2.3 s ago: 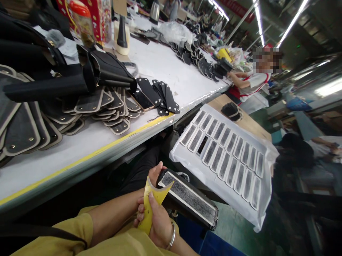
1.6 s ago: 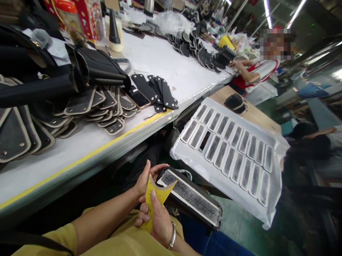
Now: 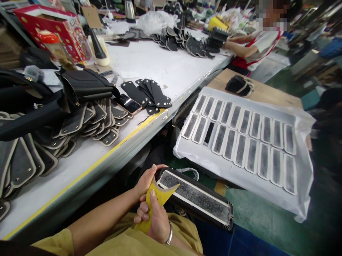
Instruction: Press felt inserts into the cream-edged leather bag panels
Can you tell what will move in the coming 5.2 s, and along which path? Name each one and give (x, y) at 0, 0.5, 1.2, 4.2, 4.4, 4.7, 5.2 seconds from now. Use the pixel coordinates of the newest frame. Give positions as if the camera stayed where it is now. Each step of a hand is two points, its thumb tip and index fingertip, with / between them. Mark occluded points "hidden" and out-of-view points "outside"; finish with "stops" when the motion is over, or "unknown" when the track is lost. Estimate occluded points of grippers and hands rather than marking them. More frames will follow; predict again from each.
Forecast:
yellow plastic scraper: (156, 198) (156, 195) (160, 201) (153, 171) (212, 176) (255, 205) hidden
black leather handbag: (196, 200) (195, 199) (196, 201) (191, 201) (182, 197) (189, 203) (197, 209)
left hand: (155, 164)/(167, 168) (158, 164)/(167, 168) (165, 170)/(167, 170) (153, 183)/(161, 170) (153, 176)/(161, 168) (159, 179)/(164, 169) (158, 179)/(165, 170)
right hand: (156, 190)/(143, 199) (156, 189)/(144, 198) (159, 192)/(148, 200) (141, 170)/(144, 170) (202, 171)/(196, 175) (232, 185)/(225, 189) unknown

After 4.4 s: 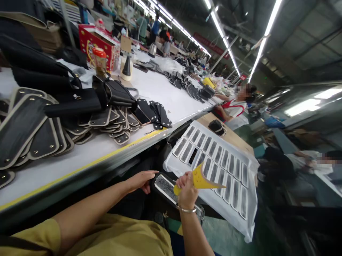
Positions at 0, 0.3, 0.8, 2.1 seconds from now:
yellow plastic scraper: (200, 180) (220, 200) hidden (214, 214)
black leather handbag: (174, 198) (178, 203) (183, 208) (179, 217)
left hand: (156, 177)/(158, 174) (159, 180)/(161, 176) (159, 180)/(162, 176) (186, 225)/(188, 197)
right hand: (194, 175)/(189, 179) (210, 187)/(205, 191) unknown

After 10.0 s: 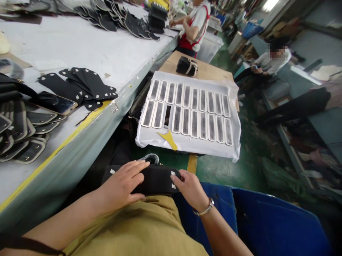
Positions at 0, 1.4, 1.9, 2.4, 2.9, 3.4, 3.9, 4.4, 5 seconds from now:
black leather handbag: (147, 191) (143, 170) (144, 170) (146, 171) (147, 171) (146, 168) (145, 170) (146, 171) (146, 174)
left hand: (141, 192)/(138, 183) (163, 190)/(170, 179) (166, 193)/(176, 179) (172, 193)/(178, 181) (171, 191)/(180, 178) (170, 190)/(180, 178) (171, 193)/(180, 179) (164, 195)/(177, 179) (161, 191)/(169, 179)
right hand: (173, 176)/(180, 184) (179, 180)/(183, 189) (180, 182)/(186, 187) (185, 181)/(185, 188) (180, 186)/(182, 193) (179, 187)/(184, 194) (180, 185)/(184, 194) (178, 189)/(183, 192) (184, 184)/(180, 171)

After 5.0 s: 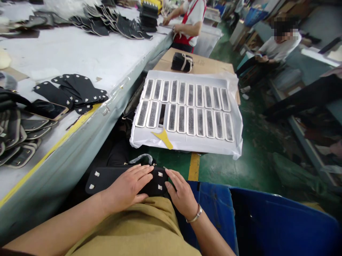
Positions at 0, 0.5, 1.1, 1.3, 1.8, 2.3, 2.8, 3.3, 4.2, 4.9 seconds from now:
black leather handbag: (128, 171) (128, 165) (128, 163) (129, 164) (129, 167) (129, 168) (129, 167) (127, 163) (127, 160) (131, 172)
left hand: (146, 187)/(153, 174) (146, 188)/(153, 176) (152, 186)/(157, 174) (151, 186)/(157, 173) (153, 187)/(157, 173) (154, 187)/(158, 173) (156, 189)/(166, 179) (156, 188)/(166, 177) (158, 186)/(166, 175) (140, 197)/(148, 163)
right hand: (169, 178)/(165, 166) (167, 179)/(163, 166) (166, 182)/(165, 166) (163, 191)/(160, 162) (162, 189)/(160, 165) (159, 192)/(161, 166) (159, 194)/(163, 166) (165, 180)/(163, 165) (165, 180)/(161, 164) (164, 178)/(161, 162)

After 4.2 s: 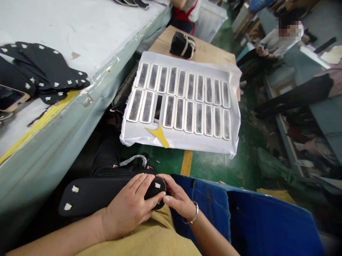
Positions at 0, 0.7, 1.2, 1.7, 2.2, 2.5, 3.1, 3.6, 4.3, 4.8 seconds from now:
black leather handbag: (115, 175) (119, 191) (107, 195) (91, 211) (86, 212) (84, 211) (77, 218) (90, 213) (106, 215) (106, 225)
black leather base panel with white tabs: (113, 196) (118, 197) (109, 194) (99, 198) (103, 197) (105, 197) (99, 202) (101, 202) (113, 200) (108, 205)
left hand: (154, 206)/(164, 194) (130, 222)/(142, 182) (81, 210)/(91, 177) (77, 216)/(83, 179) (51, 223)/(58, 175) (48, 200)/(52, 203) (55, 201)/(64, 185) (57, 201)/(66, 186) (76, 226)/(88, 213) (68, 235)/(77, 204)
right hand: (163, 202)/(158, 177) (161, 196)/(159, 177) (132, 212)/(130, 178) (110, 212)/(112, 180) (91, 209)/(93, 178) (93, 206)/(91, 178) (85, 208)/(83, 178) (81, 224)/(80, 193) (111, 228)/(97, 215) (145, 228)/(139, 208)

